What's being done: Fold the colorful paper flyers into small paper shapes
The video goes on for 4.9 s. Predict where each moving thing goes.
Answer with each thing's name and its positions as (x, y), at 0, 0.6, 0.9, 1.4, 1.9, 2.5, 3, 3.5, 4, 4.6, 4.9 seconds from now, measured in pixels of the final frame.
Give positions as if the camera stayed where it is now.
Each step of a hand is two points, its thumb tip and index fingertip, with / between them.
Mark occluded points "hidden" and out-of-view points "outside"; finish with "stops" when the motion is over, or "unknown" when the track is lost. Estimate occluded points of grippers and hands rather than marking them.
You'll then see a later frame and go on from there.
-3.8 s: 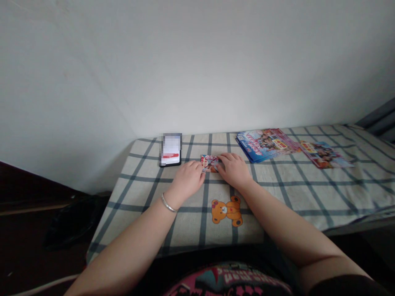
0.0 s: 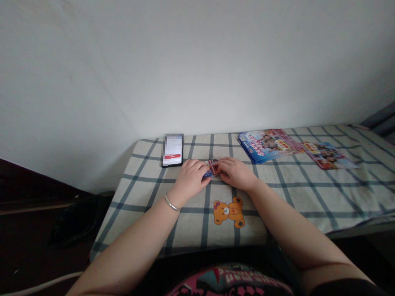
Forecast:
left hand: (210, 178)/(209, 172) (206, 176)/(209, 174) (205, 175)/(209, 175) (207, 173)/(206, 175) (208, 173)/(204, 176) (205, 170)/(204, 171) (205, 170)/(205, 171) (209, 172)/(208, 168) (206, 172)/(208, 168) (209, 173)/(209, 170) (210, 174)/(209, 165)
right hand: (222, 174)/(218, 175) (221, 172)/(214, 170) (219, 173)/(215, 173) (217, 173)/(220, 174) (218, 170)/(219, 170) (217, 166)/(218, 168) (215, 165)/(217, 166) (217, 163)/(217, 164) (216, 166)/(217, 167) (217, 164)/(217, 165) (215, 165)/(217, 163)

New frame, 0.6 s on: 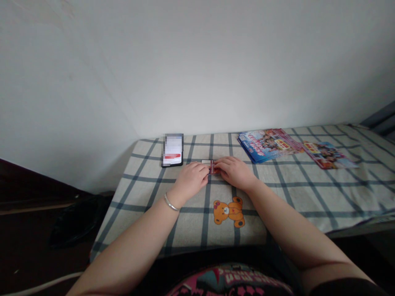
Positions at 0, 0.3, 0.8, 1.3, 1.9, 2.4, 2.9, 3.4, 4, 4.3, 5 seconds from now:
left hand: (206, 176)/(208, 174) (205, 175)/(209, 174) (206, 173)/(206, 175) (208, 173)/(204, 176) (205, 170)/(204, 171) (205, 170)/(205, 170) (209, 172)/(208, 168) (205, 171)/(208, 168) (208, 173)/(209, 170) (210, 173)/(209, 165) (207, 171)/(210, 165)
right hand: (221, 172)/(213, 169) (219, 173)/(215, 172) (217, 173)/(220, 174) (218, 170)/(219, 170) (216, 166)/(218, 168) stops

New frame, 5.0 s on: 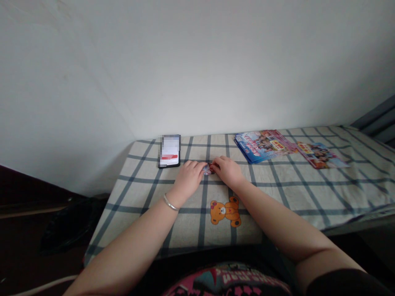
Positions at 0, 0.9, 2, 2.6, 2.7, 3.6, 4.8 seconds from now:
left hand: (204, 172)/(207, 166) (207, 181)/(205, 179) (208, 179)/(213, 175) (209, 177)/(211, 176) (209, 177)/(210, 176) (207, 178)/(210, 175) (205, 176)/(209, 175)

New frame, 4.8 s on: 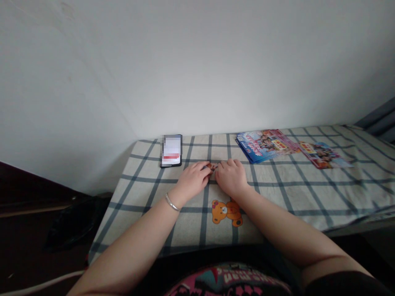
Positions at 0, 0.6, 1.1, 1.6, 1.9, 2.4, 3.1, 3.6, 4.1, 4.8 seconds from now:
left hand: (207, 176)/(210, 175) (208, 175)/(212, 174) (208, 176)/(212, 174) (208, 176)/(211, 167) (205, 175)/(210, 163) (206, 173)/(209, 159) (205, 169)/(207, 161) (205, 171)/(207, 161) (205, 174)/(211, 161) (206, 170)/(211, 161)
right hand: (219, 170)/(220, 171) (225, 164)/(220, 165) (225, 165)/(221, 164) (220, 167)/(221, 168) (214, 172)/(213, 169) (214, 173)/(212, 171) (213, 173)/(211, 173) (213, 172)/(210, 170) (216, 168)/(214, 167) (216, 168)/(214, 166)

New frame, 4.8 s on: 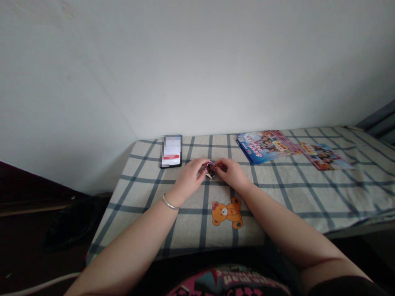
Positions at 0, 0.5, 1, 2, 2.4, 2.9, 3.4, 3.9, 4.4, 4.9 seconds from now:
left hand: (205, 170)/(210, 162) (207, 172)/(213, 167) (205, 176)/(213, 174) (207, 178)/(213, 177) (207, 175)/(212, 171) (201, 170)/(204, 170) (199, 169)/(206, 167) (200, 169)/(206, 166) (201, 171)/(206, 165) (203, 171)/(208, 163)
right hand: (216, 169)/(214, 167) (219, 168)/(216, 167) (218, 168)/(215, 169) (216, 171)/(214, 168) (215, 170)/(212, 168) (210, 175)/(210, 169) (208, 178)/(209, 167) (208, 177)/(207, 166) (211, 175)/(209, 160) (209, 176)/(206, 166)

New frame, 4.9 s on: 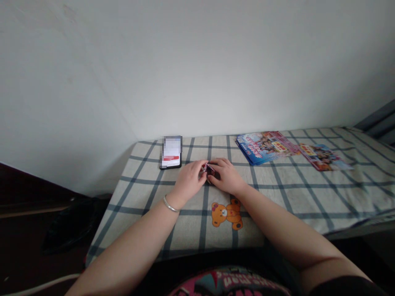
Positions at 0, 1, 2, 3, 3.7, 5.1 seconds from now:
colorful folded paper flyer: (207, 169) (211, 176) (209, 169) (208, 171) (210, 171) (209, 177)
left hand: (203, 172)/(207, 164) (206, 176)/(214, 171) (206, 175)/(209, 163) (203, 175)/(207, 164) (204, 174)/(208, 168) (207, 181)/(210, 178)
right hand: (209, 177)/(205, 167) (217, 175)/(215, 163) (218, 171)/(212, 167) (217, 173)/(207, 164) (216, 174)/(208, 164) (214, 175)/(208, 170)

